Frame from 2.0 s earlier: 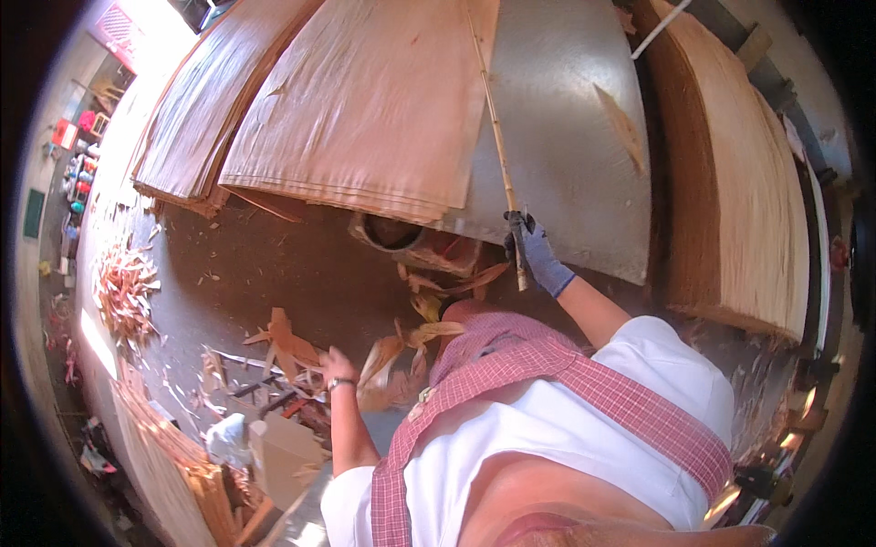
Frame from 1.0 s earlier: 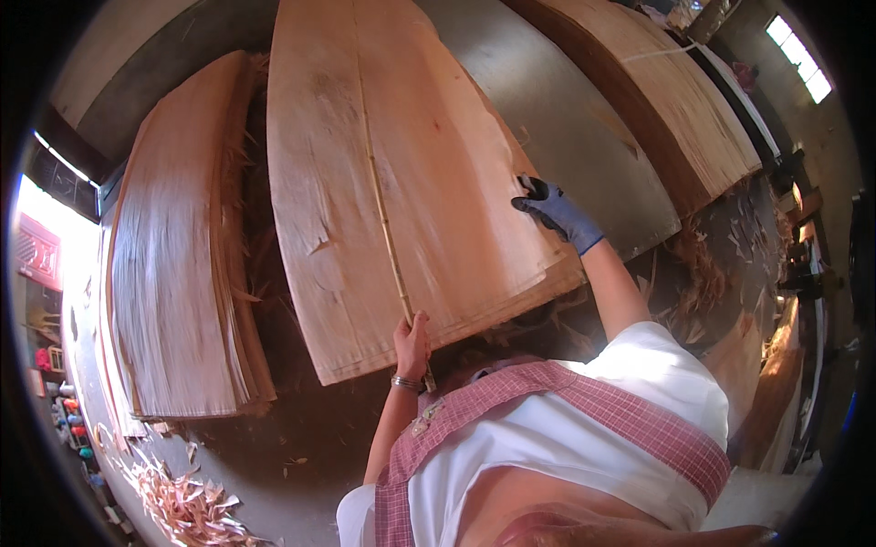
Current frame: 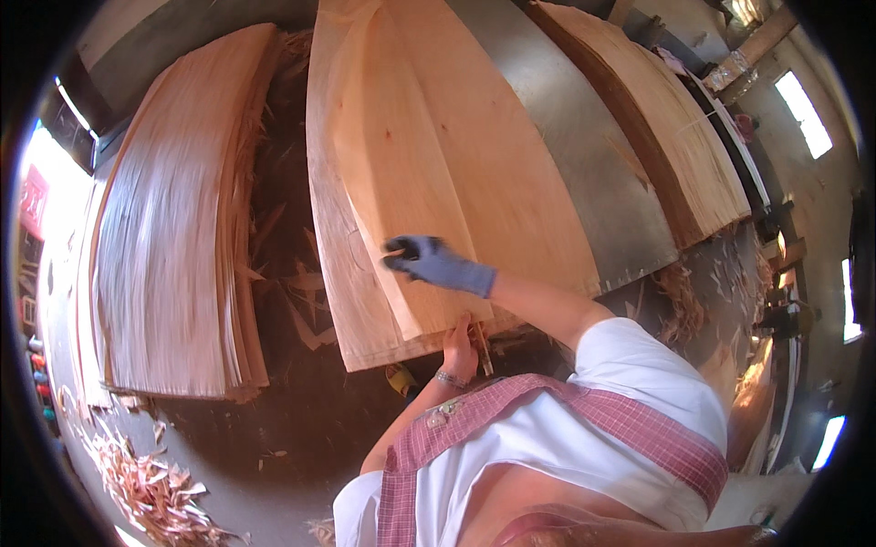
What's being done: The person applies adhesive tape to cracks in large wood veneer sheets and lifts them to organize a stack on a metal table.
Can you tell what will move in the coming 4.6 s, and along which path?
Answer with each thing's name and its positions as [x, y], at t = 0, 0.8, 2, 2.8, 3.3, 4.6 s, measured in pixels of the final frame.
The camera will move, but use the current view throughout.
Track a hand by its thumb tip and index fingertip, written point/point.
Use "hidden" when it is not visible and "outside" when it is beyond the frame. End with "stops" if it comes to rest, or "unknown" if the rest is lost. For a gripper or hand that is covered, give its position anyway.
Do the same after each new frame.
bamboo stick: [482, 349] [588, 265] [632, 279] hidden hidden [637, 260]
large wood veneer sheet: [411, 178] [405, 211] [482, 158] [470, 206] [492, 224] [499, 159]
left hand: [464, 312]/[468, 319] [335, 353]/[351, 334] [386, 338]/[386, 326] [412, 306]/[414, 307] [417, 315]/[420, 322] [473, 299]/[467, 307]
right hand: [385, 268]/[390, 241] [521, 233]/[521, 245] [635, 235]/[633, 236] [632, 251]/[634, 249] [638, 244]/[641, 246] [643, 271]/[647, 270]

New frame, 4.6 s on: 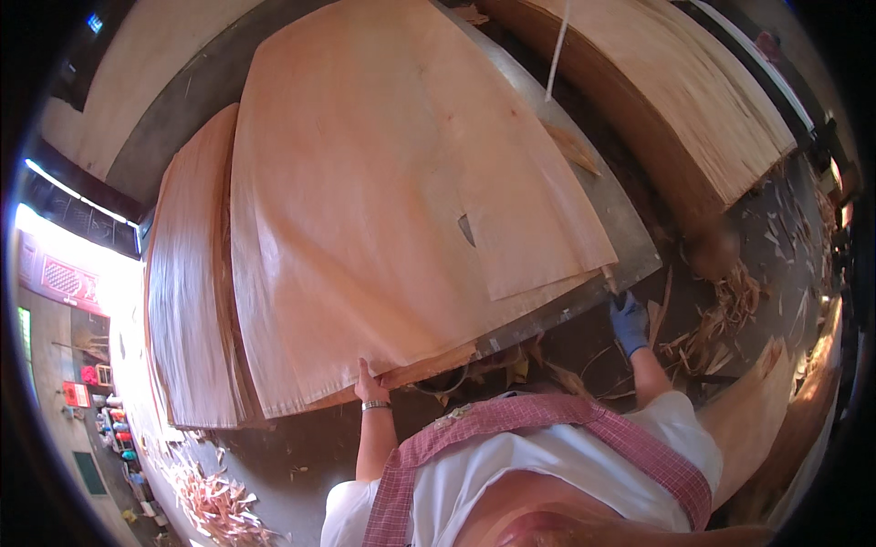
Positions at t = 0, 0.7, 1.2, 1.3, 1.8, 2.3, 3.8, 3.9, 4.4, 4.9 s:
bamboo stick: [609, 279] [661, 271] [649, 193] [661, 181] [728, 139] [642, 22] stops
large wood veneer sheet: [397, 198] [438, 185] [443, 184] [456, 179] [346, 140] stops
utility knife: hidden hidden hidden hidden [748, 199] [682, 168] hidden hidden [556, 45] hidden
long torn veneer piece: hidden hidden hidden hidden [491, 107] [491, 107] [491, 107] [502, 96] [539, 48] [539, 14]
left hand: [361, 358]/[365, 363] [361, 349]/[359, 355] [358, 376]/[364, 379] [385, 367]/[381, 371] [597, 245]/[575, 229] [581, 233]/[569, 234] [472, 28]/[455, 29] [471, 33]/[456, 31] [494, 24]/[483, 17] outside
right hand: [610, 298]/[621, 293] [670, 305]/[677, 305] [683, 329]/[686, 335] [688, 313]/[691, 321] [749, 199]/[754, 195] [689, 169]/[688, 167] [510, 103]/[506, 110] [518, 94]/[514, 100] [556, 45]/[550, 44] [559, 27]/[547, 16]

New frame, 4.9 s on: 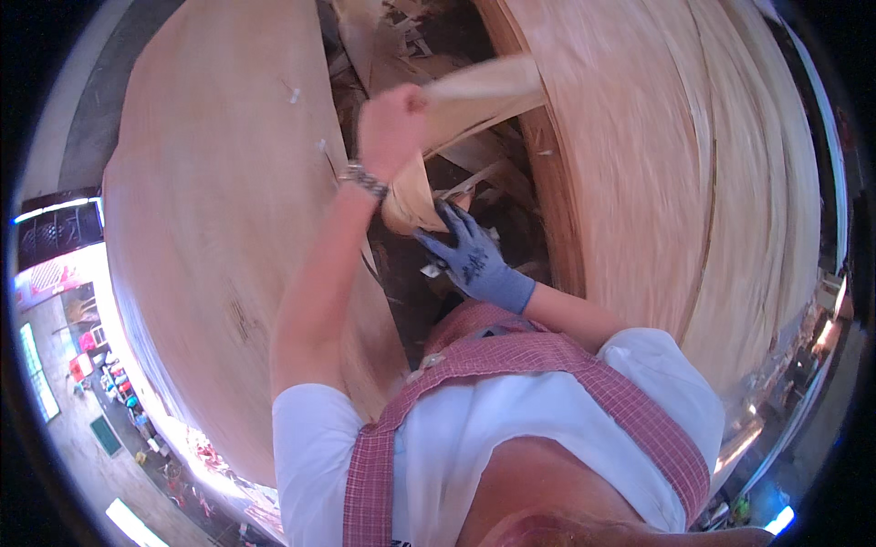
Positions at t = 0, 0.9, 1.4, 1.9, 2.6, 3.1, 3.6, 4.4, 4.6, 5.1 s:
utility knife: hidden hidden [229, 329] [203, 330] [199, 420] [275, 393] [282, 419] [309, 469] [325, 481] [332, 478]
long torn veneer piece: [445, 130] [165, 349] [261, 384] [246, 401] [238, 485] [284, 459] [289, 471] [306, 502] stops
left hand: [421, 102]/[419, 100] [170, 451]/[164, 443] [322, 457]/[325, 451] [310, 467]/[313, 464] [267, 512]/[265, 508] [338, 478]/[340, 476] [347, 474]/[348, 472] [338, 481]/[339, 492] stops
right hand: [444, 259]/[421, 227] [146, 253]/[131, 243] [240, 337]/[217, 333] [213, 334]/[201, 333] [200, 417]/[191, 424] [272, 390]/[268, 396] [285, 421]/[274, 422] [311, 466]/[311, 464] [327, 477]/[321, 474] [333, 474]/[328, 472]

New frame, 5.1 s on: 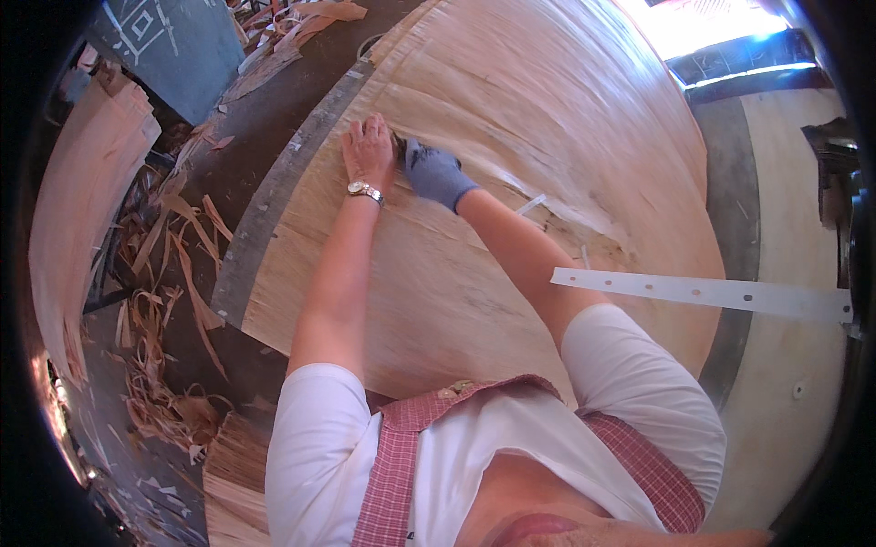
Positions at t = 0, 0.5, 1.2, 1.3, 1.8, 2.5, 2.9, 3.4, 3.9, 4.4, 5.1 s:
utility knife: [398, 144] [489, 234] [420, 112] [441, 122] [505, 190] [529, 279] [582, 217] [625, 417] [554, 218] [503, 179] [634, 352]
long torn veneer piece: [493, 171] [493, 171] [493, 171] [493, 171] [493, 171] [493, 171] [573, 217] [559, 290] [547, 319] [506, 329] [557, 368]
left hand: [379, 137]/[376, 117] [415, 141]/[376, 112] [424, 146]/[401, 87] [418, 143]/[401, 85] [471, 169]/[464, 140] [459, 164]/[458, 134] [464, 165]/[447, 130] [460, 168]/[448, 133] unknown
right hand: [408, 162]/[413, 150] [500, 249]/[499, 237] [422, 118]/[420, 112] [455, 130]/[451, 121] [511, 205]/[516, 195] [534, 287]/[537, 272] [584, 227]/[589, 219] [624, 416]/[632, 405] [557, 225]/[552, 213] [498, 194]/[496, 199] [627, 364]/[634, 347]

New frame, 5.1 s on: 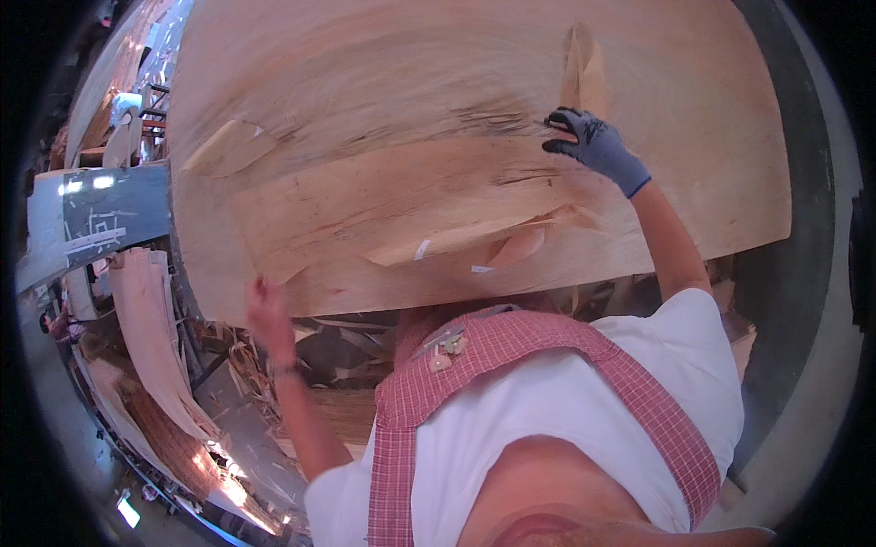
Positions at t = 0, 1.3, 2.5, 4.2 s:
utility knife: [554, 124] [772, 149] [481, 109] [501, 102]
long torn veneer piece: [418, 212] [619, 212] [551, 172] [534, 180]
left hand: [274, 281]/[264, 277] [520, 192]/[511, 184] [432, 133]/[412, 118] [440, 135]/[417, 108]
right hand: [550, 147]/[555, 118] [775, 159]/[771, 144] [496, 120]/[501, 112] [514, 104]/[506, 99]

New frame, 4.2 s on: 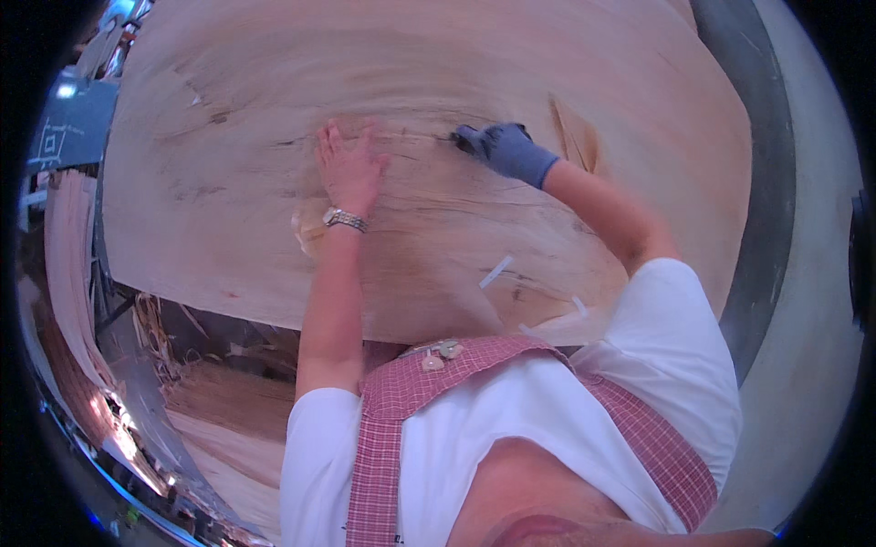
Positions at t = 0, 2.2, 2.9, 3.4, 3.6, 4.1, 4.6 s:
utility knife: [461, 139] [484, 114] [125, 150] hidden hidden [43, 213] [77, 164]
white tape strip: hidden hidden hidden hidden hidden [43, 252] [70, 211]
left hand: [382, 157]/[368, 121] [133, 274]/[118, 254] [96, 224]/[96, 203] unknown
right hand: [474, 146]/[468, 137] [475, 120]/[483, 119] unknown

